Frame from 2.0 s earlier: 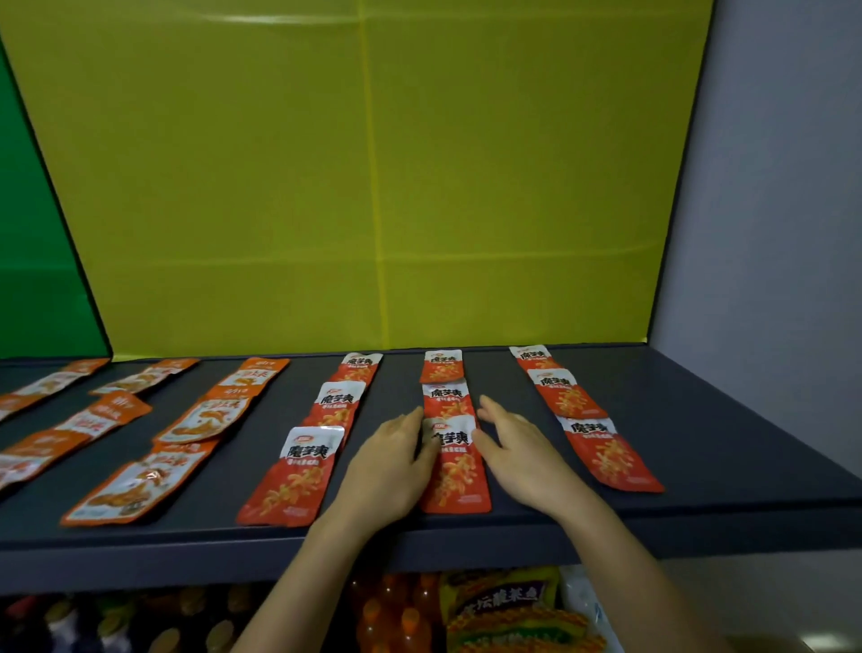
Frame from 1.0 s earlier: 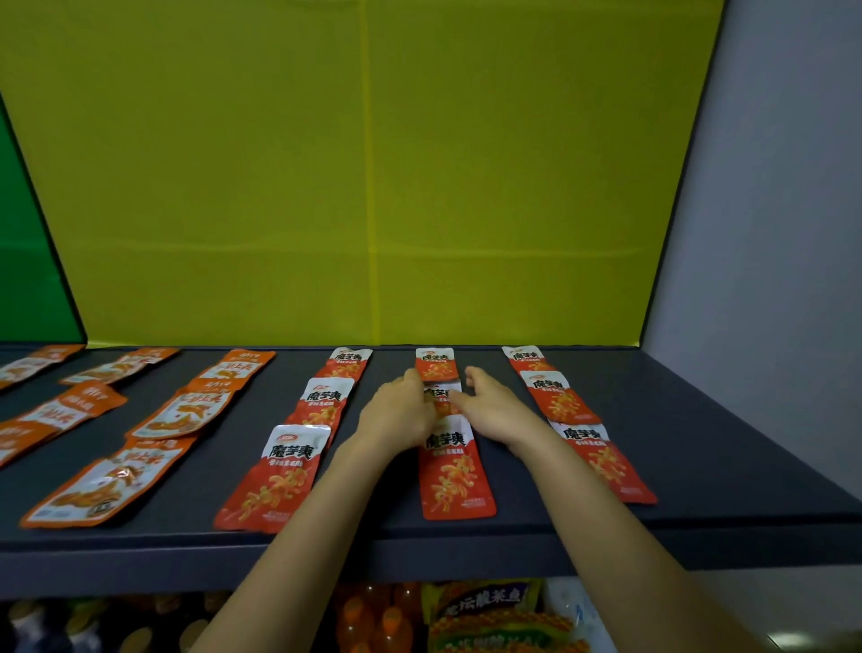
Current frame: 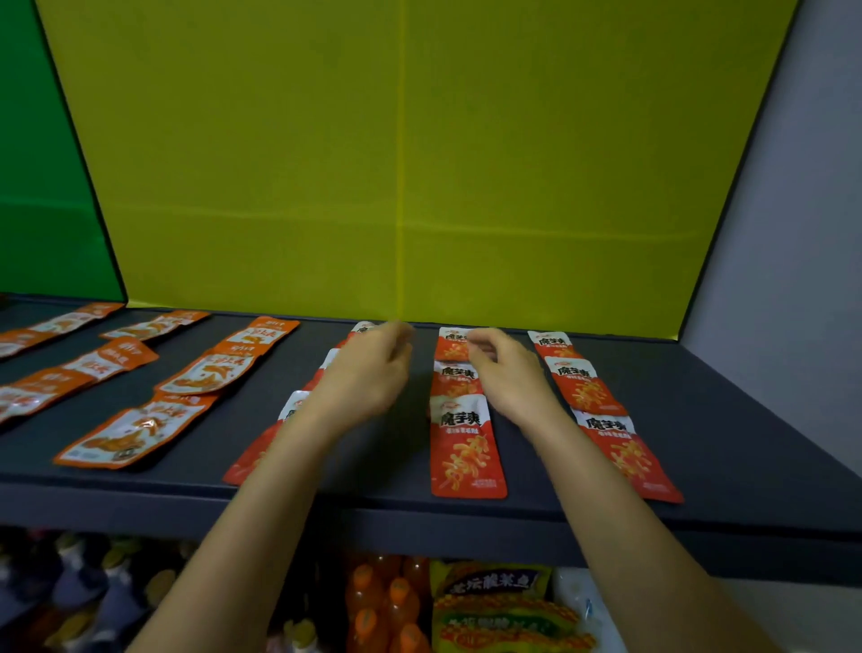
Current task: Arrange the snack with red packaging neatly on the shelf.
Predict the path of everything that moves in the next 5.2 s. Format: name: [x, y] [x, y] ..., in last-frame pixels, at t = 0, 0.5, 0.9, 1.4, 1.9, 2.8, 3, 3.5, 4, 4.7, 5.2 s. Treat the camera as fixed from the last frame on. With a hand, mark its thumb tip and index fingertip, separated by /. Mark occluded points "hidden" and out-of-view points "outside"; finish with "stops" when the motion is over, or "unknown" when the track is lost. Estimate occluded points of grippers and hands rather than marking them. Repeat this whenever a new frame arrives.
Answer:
red konjac snack packet: [263, 447] [271, 443] [274, 445] [295, 442] [306, 442] stops
left hand: [403, 338]/[407, 329] [284, 398]/[299, 386] [292, 391]/[309, 373] [297, 395]/[309, 384] [319, 350]/[318, 351] [249, 329]/[268, 322] [165, 336]/[187, 329] [124, 387]/[153, 358] [128, 394]/[165, 363] [197, 352]/[200, 350] [138, 328]/[158, 315]
right hand: [472, 341]/[462, 332] [328, 401]/[340, 392] [320, 410]/[341, 375] [331, 403]/[350, 373] [361, 351]/[367, 363] [353, 337]/[357, 317] [276, 334]/[285, 314] [187, 392]/[213, 356] [182, 402]/[207, 367] [221, 359]/[251, 343] [199, 340]/[218, 312]

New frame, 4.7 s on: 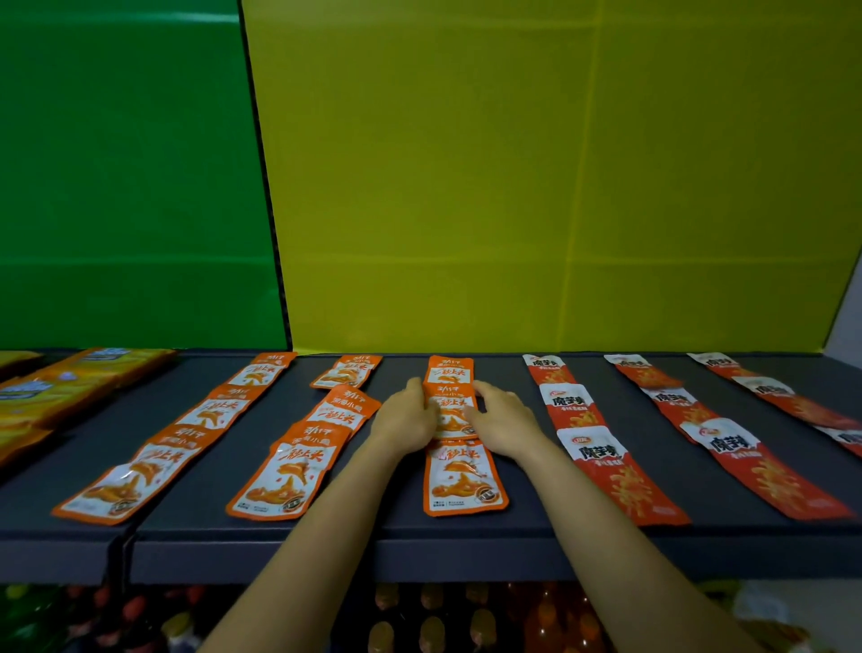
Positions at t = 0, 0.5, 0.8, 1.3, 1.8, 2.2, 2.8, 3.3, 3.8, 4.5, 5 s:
orange and white snack packet: [339, 412] [339, 412] [339, 412] [337, 416] [326, 414] [322, 415] [337, 413] [339, 414] [340, 412] [333, 410] [330, 413]
left hand: [434, 396]/[422, 394] [405, 377]/[402, 363] [294, 388]/[301, 384] [280, 436]/[291, 405] [283, 450]/[288, 405] [283, 456]/[286, 408] [305, 380]/[302, 360] [316, 384]/[319, 380] [310, 387]/[315, 373] [297, 381]/[301, 373] [147, 421]/[168, 399]
right hand: [463, 401]/[470, 384] [462, 384]/[459, 356] [373, 394]/[375, 361] [325, 439]/[353, 402] [323, 446]/[345, 400] [320, 443]/[342, 399] [321, 419]/[357, 386] [322, 417]/[357, 384] [330, 406]/[367, 378] [351, 382]/[363, 366] [200, 410]/[222, 386]

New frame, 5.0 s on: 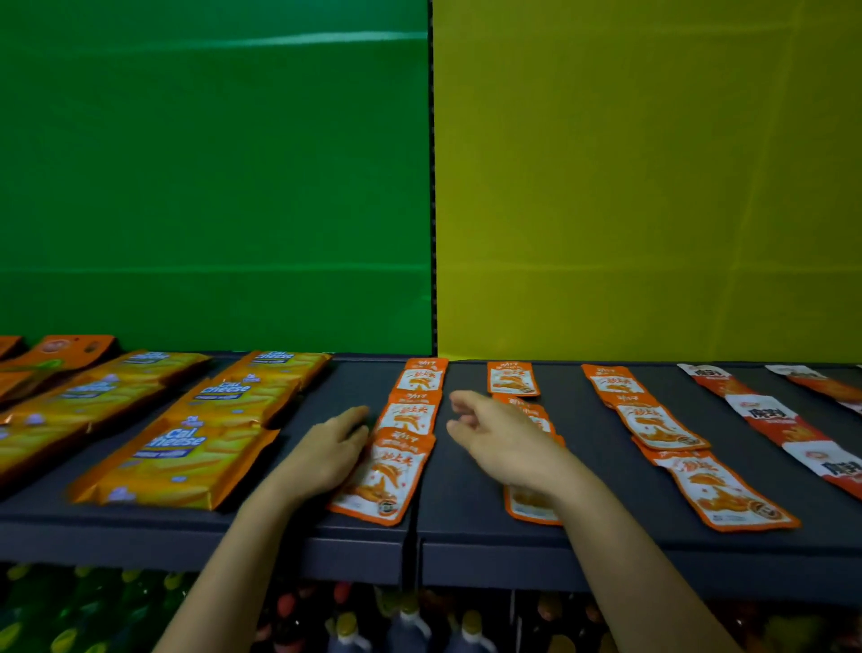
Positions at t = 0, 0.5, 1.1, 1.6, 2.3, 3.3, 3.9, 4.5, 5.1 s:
left hand: [365, 424]/[369, 403] [387, 436]/[388, 403] [380, 397]/[381, 390] [393, 390]/[396, 377] [330, 356]/[339, 351] [152, 412]/[177, 404] [170, 414]/[180, 392] [223, 381]/[230, 374] [211, 375]/[222, 362]
right hand: [446, 415]/[444, 391] [407, 442]/[417, 405] [402, 419]/[416, 409] [420, 390]/[438, 379] [406, 382]/[417, 354] [223, 406]/[248, 396] [226, 401]/[253, 389] [282, 379]/[290, 370] [291, 375]/[306, 366]

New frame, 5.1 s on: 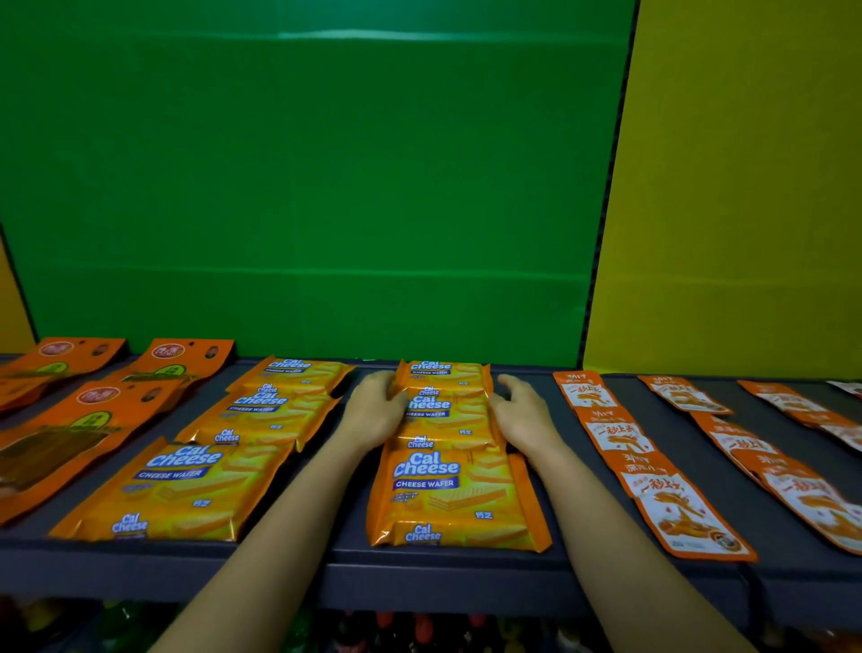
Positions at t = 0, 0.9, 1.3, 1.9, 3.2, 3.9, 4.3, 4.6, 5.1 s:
yellow Cal Cheese wafer pack: [175, 489] [241, 482] [252, 481] [261, 481] [258, 491] [231, 486] [222, 487] stops
left hand: [405, 387]/[401, 372] [174, 423]/[186, 400] [181, 425]/[204, 396] [205, 409]/[206, 386] [221, 385]/[214, 366] [177, 456]/[192, 409] [166, 437]/[177, 395] [46, 398]/[73, 381] [12, 396]/[31, 371]
right hand: [491, 388]/[491, 378] [267, 426]/[296, 413] [263, 427]/[288, 409] [279, 405]/[307, 389] [297, 391]/[326, 380] [265, 447]/[252, 414] [271, 440]/[293, 397] [226, 405]/[245, 366] [64, 390]/[110, 361]

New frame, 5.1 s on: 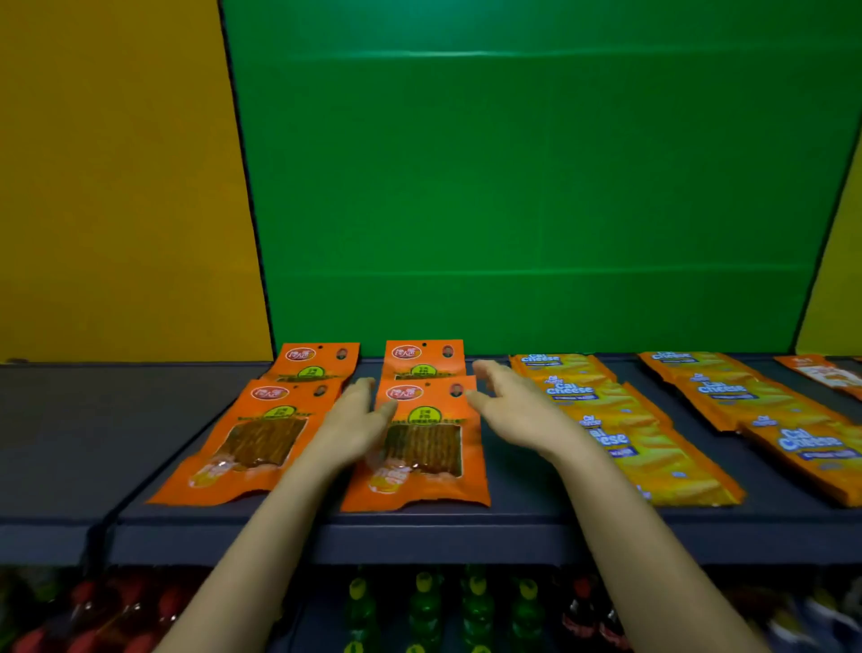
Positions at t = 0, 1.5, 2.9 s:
left hand: [396, 394]/[378, 372] [417, 404]/[399, 377] [247, 409]/[248, 389]
right hand: [464, 385]/[466, 359] [458, 401]/[466, 389] [311, 412]/[341, 381]

